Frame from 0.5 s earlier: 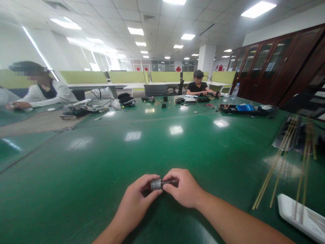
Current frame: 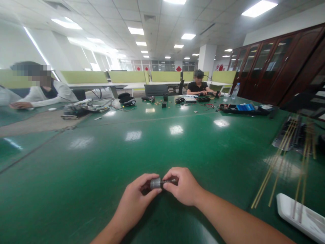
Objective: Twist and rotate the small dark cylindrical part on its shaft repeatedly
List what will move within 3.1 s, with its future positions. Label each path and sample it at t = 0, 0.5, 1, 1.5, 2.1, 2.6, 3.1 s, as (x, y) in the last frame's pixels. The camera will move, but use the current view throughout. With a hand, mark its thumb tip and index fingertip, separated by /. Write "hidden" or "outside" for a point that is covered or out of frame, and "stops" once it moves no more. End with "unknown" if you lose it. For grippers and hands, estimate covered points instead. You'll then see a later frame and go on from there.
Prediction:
small dark coil spring: (167, 182) (167, 181) (167, 181) (168, 180) (168, 180) (168, 178) (169, 175)

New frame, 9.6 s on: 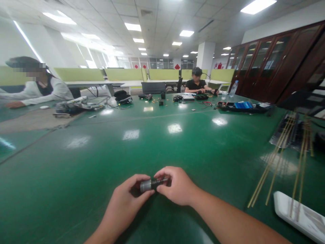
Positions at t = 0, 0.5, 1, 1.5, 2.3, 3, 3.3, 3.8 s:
metal cylinder with dark shaft: (148, 185) (149, 186) (148, 185) (147, 185) (145, 183) (144, 181) stops
small dark coil spring: (157, 183) (158, 183) (158, 182) (159, 181) (161, 178) (163, 175) (163, 174) (165, 171)
left hand: (151, 190)/(149, 182) (152, 190)/(151, 181) (151, 190)/(149, 180) (151, 189)/(148, 180) (150, 187)/(147, 177) (149, 186)/(144, 176) stops
right hand: (159, 189)/(154, 179) (156, 187)/(153, 185) (157, 186)/(153, 184) (158, 186)/(155, 184) (159, 182)/(157, 181) (160, 179)/(158, 178) (161, 177)/(159, 176) (164, 175)/(162, 174)

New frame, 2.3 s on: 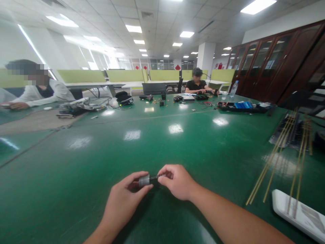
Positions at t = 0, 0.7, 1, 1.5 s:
small dark coil spring: (161, 176) (163, 173) (163, 172) (165, 170)
right hand: (159, 180)/(157, 179) (161, 177)/(159, 176) (162, 175)/(160, 175) (164, 173)/(162, 173)

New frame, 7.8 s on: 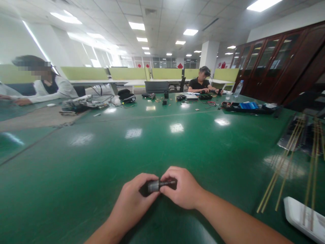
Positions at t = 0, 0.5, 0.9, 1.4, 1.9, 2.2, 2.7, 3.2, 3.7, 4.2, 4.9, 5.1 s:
metal cylinder with dark shaft: (155, 186) (156, 187) (156, 187) (155, 186) (154, 184) (154, 185) (154, 184) (154, 185) (154, 184) (152, 183) stops
small dark coil spring: (165, 183) (166, 184) (166, 184) (165, 183) (164, 182) (164, 182) (164, 181) (165, 181) (166, 180) (167, 179) stops
left hand: (156, 189)/(157, 183) (157, 192)/(158, 184) (157, 192)/(158, 183) (156, 190)/(156, 181) (155, 189)/(156, 180) (155, 188)/(156, 180) (155, 188)/(156, 180) (156, 187)/(155, 180) (155, 187)/(155, 179) (153, 186)/(154, 178) (152, 185)/(152, 176) (152, 185)/(152, 177)
right hand: (163, 189)/(161, 186) (163, 190)/(162, 188) (163, 189)/(162, 188) (164, 187)/(163, 185) (163, 188)/(163, 185) (163, 187)/(163, 185) (163, 187)/(163, 185) (164, 186)/(164, 185) (164, 186)/(165, 184) (165, 184)/(166, 183) stops

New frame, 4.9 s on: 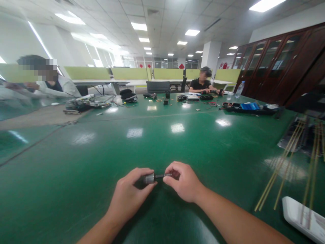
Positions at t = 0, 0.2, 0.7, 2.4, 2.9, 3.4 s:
right hand: (166, 179)/(166, 179) (165, 179)/(166, 178) (166, 179)/(166, 178) (168, 169)/(169, 171) (168, 170)/(169, 172) (165, 173)/(166, 174)

